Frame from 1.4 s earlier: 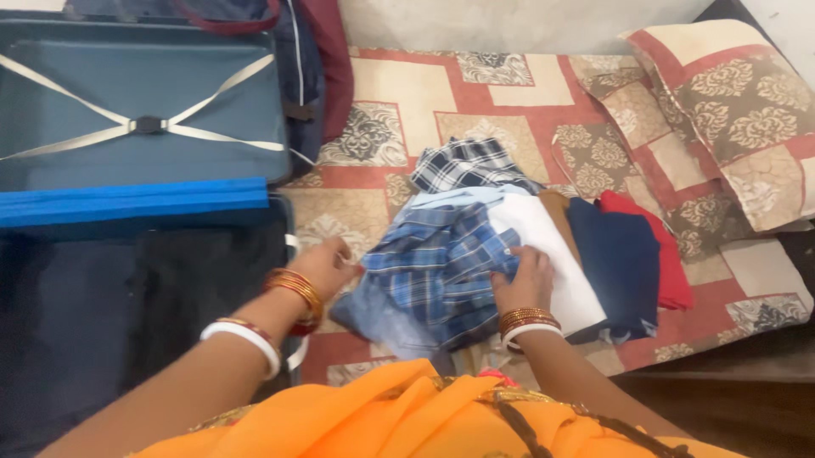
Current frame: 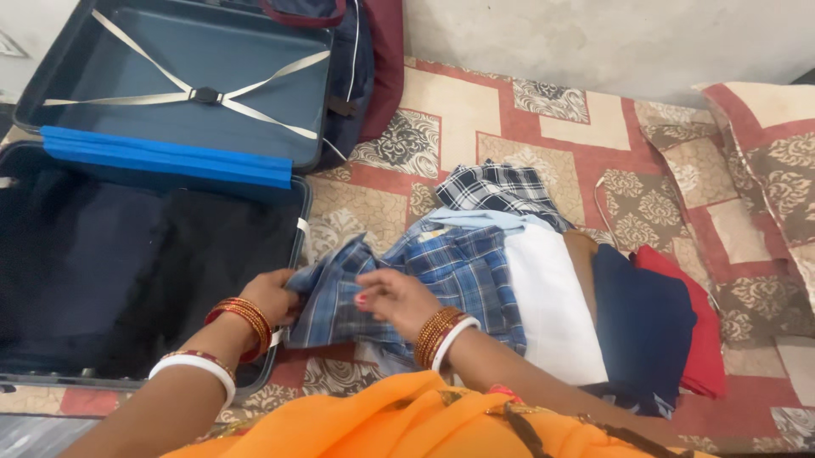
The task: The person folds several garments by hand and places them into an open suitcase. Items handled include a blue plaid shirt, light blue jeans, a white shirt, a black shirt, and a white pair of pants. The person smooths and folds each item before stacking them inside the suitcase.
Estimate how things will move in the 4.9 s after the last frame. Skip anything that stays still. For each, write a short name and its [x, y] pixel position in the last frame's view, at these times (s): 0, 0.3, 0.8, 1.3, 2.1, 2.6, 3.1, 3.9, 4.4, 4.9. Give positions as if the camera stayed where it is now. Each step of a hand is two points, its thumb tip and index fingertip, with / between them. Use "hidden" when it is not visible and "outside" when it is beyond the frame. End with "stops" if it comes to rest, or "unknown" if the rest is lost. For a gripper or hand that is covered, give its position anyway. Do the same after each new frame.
blue plaid shirt: [427, 282] [409, 292] [404, 281] [468, 284] [485, 282] [460, 271] [489, 267] [396, 249] [479, 189] [311, 369]
left hand: [301, 299]/[310, 285] [303, 301]/[312, 292] [302, 294]/[307, 278] [356, 305]/[327, 301] [404, 291]/[408, 288] [364, 288]/[342, 273] [345, 259]/[343, 247] [346, 6]/outside [396, 165]/[395, 135] [149, 96]/[187, 143]
right hand: [368, 298]/[362, 285] [502, 288]/[511, 271] [475, 251]/[478, 256] [562, 282]/[576, 286] [419, 344]/[428, 284] [523, 261]/[523, 259] [565, 237]/[556, 234] [465, 228]/[522, 172] [558, 47]/[580, 1] [349, 310]/[353, 157]

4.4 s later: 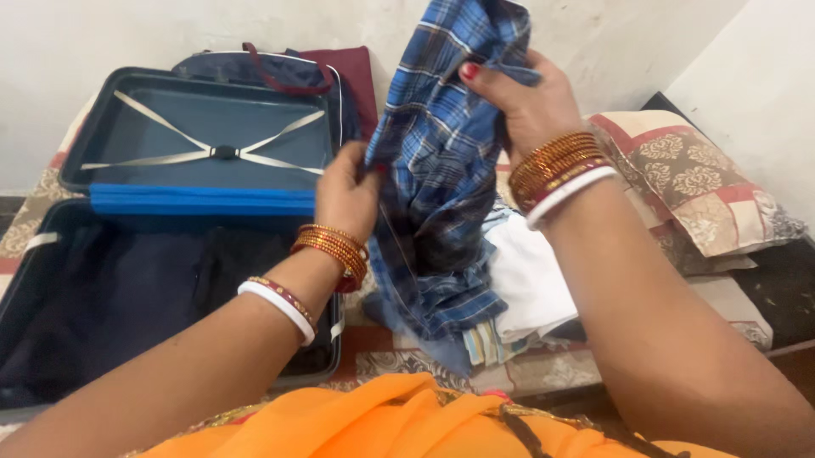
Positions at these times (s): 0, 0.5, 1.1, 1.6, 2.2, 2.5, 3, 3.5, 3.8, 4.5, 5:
blue plaid shirt: [439, 172] [370, 256] [28, 435] outside outside outside outside outside outside outside outside
left hand: [380, 164]/[376, 144] [323, 85]/[341, 101] unknown
right hand: [471, 72]/[478, 50] [421, 140]/[387, 121] outside outside outside outside [15, 285]/[19, 245] outside outside outside outside

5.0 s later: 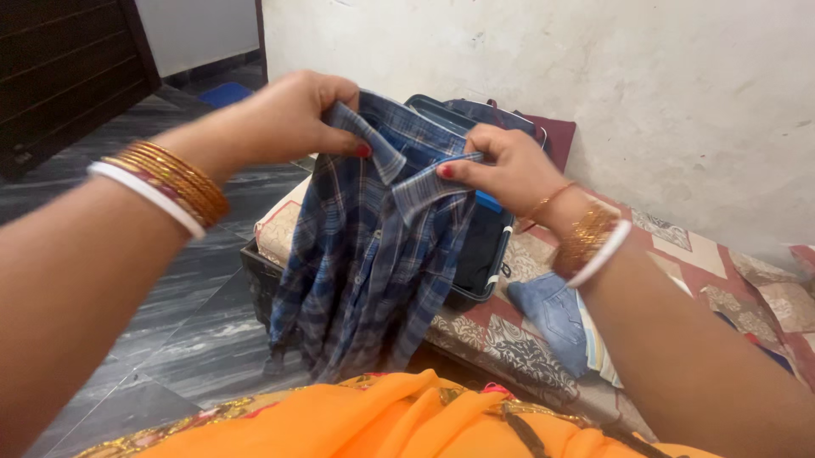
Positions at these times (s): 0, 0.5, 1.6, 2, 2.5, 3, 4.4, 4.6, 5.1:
blue plaid shirt: [376, 248] [388, 253] [402, 238] [428, 220] [440, 214] [439, 210] [365, 169] [365, 230] [329, 240]
left hand: [361, 153]/[347, 139] [415, 149]/[442, 64] [336, 207]/[338, 199] [410, 291]/[389, 291] [380, 333]/[376, 323] [365, 300]/[363, 293] [98, 85]/[103, 64] [152, 180]/[163, 172] [120, 169]/[128, 165]
right hand: [442, 174]/[471, 171] [434, 141]/[439, 109] [504, 116]/[502, 117] [503, 92]/[495, 97] [562, 65]/[553, 65] [566, 61]/[556, 60] [583, 173]/[569, 161] [526, 234]/[515, 223] [535, 174]/[513, 177]

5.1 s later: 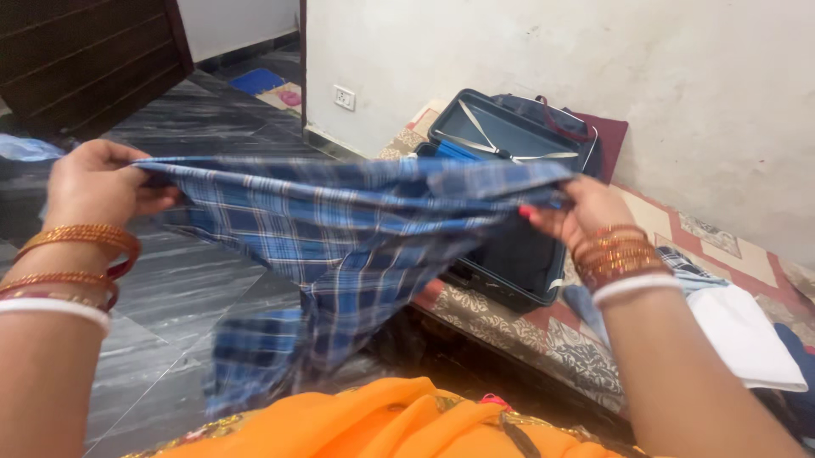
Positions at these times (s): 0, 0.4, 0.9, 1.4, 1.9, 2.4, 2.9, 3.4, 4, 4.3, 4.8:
blue plaid shirt: [350, 242] [357, 221] [335, 14] [413, 181] [421, 228] [418, 241] [396, 207] [409, 216] [406, 203] stops
left hand: [139, 167]/[147, 163] [80, 121]/[103, 139] [187, 19]/[173, 15] [262, 181]/[257, 186] [292, 246]/[276, 249] [260, 268]/[258, 266] [333, 145]/[333, 137] [378, 154]/[384, 146] [359, 162]/[366, 159] [358, 165]/[362, 159] [357, 159]/[358, 156]
right hand: [569, 175]/[545, 177] [622, 136]/[592, 144] outside [584, 196]/[570, 189] [550, 300]/[545, 290] [551, 340]/[546, 330] [548, 354]/[543, 348] [553, 372]/[552, 375] [494, 263]/[497, 262] [483, 272]/[488, 271] [487, 278]/[496, 273]

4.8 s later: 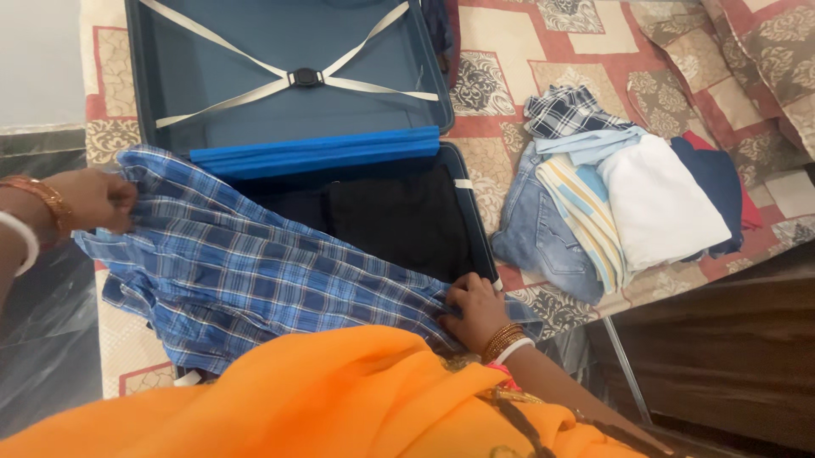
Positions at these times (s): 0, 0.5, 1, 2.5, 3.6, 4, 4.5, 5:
blue plaid shirt: [267, 274] [273, 275] [239, 273] [373, 301] [419, 305] [379, 292] [410, 301] [437, 293]
left hand: [127, 230]/[124, 217] [142, 280]/[137, 250] [39, 197]/[42, 175] [471, 335]/[468, 275] [495, 254]/[489, 240] [400, 238]/[414, 224] [556, 311]/[535, 264] [518, 391]/[508, 309]
right hand: [445, 322]/[451, 306] [447, 326]/[458, 315] [432, 334]/[447, 324] [638, 282]/[617, 260] [572, 295]/[558, 264] [469, 343]/[492, 271] [600, 256]/[585, 234] [642, 279]/[614, 275]

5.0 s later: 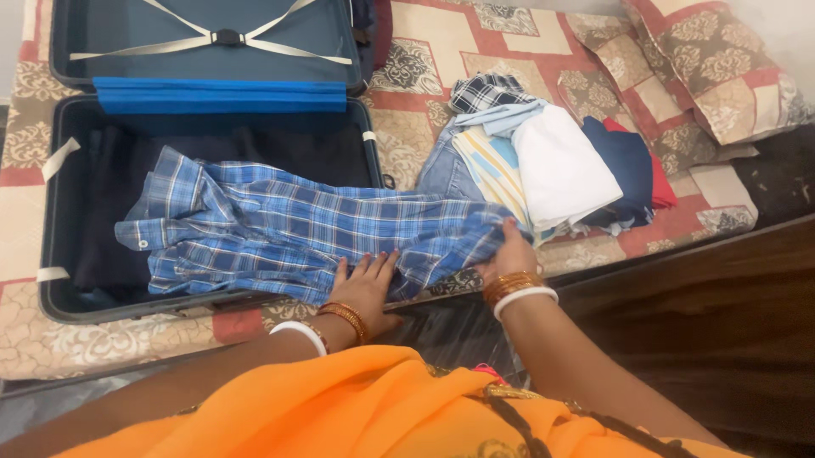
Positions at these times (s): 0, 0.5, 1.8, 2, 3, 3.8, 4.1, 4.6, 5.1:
blue plaid shirt: [325, 232] [253, 241] [365, 252] [378, 205] [337, 142] [267, 204] [254, 225] [246, 213] [319, 223]
left hand: [401, 324]/[396, 249] [358, 262]/[357, 255] [304, 233]/[297, 196] [273, 206]/[265, 182] [156, 204]/[167, 197] [251, 167]/[248, 165] [216, 175]/[215, 173] [193, 144]/[179, 146] [275, 202]/[260, 182]
right hand: [511, 216]/[495, 219] [336, 215]/[336, 208] [430, 226]/[431, 222] [438, 164]/[425, 155] [454, 99]/[441, 95] [226, 246]/[233, 196] [291, 239]/[316, 216] [255, 199]/[268, 200] [346, 219]/[357, 224]

